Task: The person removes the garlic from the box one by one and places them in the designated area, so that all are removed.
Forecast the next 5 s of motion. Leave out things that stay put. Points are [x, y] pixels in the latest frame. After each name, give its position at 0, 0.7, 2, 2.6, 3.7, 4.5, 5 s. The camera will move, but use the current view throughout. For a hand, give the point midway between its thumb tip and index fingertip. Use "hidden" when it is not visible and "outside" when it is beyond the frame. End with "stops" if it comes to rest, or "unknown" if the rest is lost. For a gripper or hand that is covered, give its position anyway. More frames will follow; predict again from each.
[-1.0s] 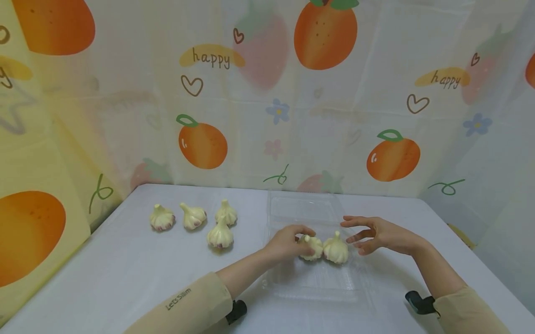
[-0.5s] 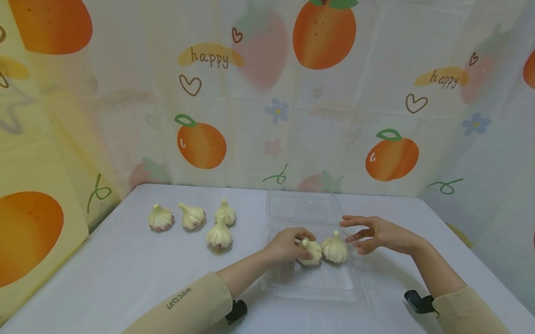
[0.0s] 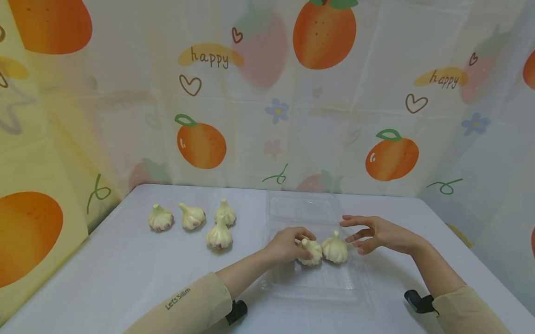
white garlic bulb: [310, 251] [313, 247] [277, 224] [240, 218] [187, 222] [179, 237] [181, 241]
left hand: [309, 249] [310, 245] [274, 220] [237, 212] [184, 216] [180, 233] [181, 236]

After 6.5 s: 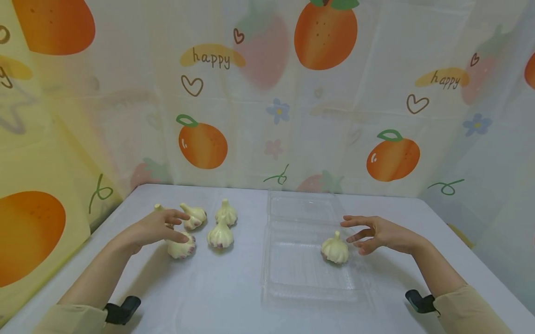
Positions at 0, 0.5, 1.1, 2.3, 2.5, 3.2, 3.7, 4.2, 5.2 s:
left hand: [186, 228] [205, 216] [245, 224] [307, 227] [313, 227] [332, 227] [337, 233] [335, 241] [335, 251]

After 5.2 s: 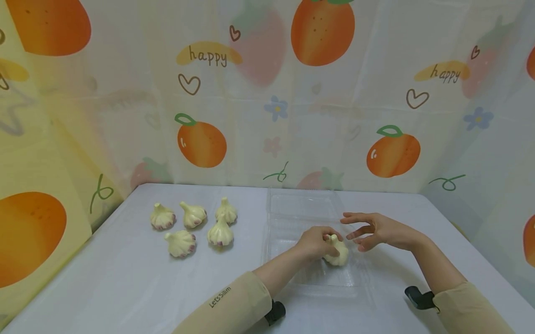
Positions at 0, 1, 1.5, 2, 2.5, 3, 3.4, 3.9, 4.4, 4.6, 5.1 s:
white garlic bulb: [336, 251] [338, 253] [337, 250] [333, 244] [325, 238] [306, 230] [282, 223] [253, 219] [215, 206] [198, 203] [164, 205]
left hand: [335, 248] [335, 248] [334, 244] [331, 238] [324, 231] [304, 223] [279, 217] [249, 212] [211, 198] [196, 196] [162, 198]

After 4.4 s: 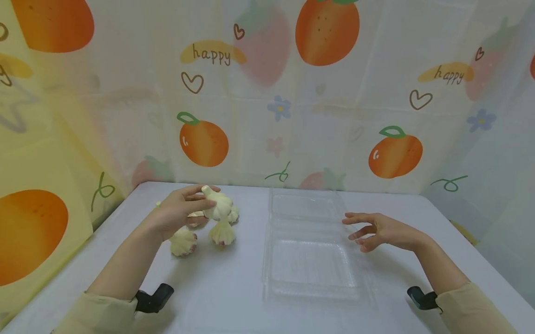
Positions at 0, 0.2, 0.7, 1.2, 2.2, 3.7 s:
white garlic bulb: [218, 205] [201, 202] [167, 204] [149, 215] [151, 231] hidden
left hand: [214, 197] [199, 195] [164, 197] [147, 208] [153, 225] unknown

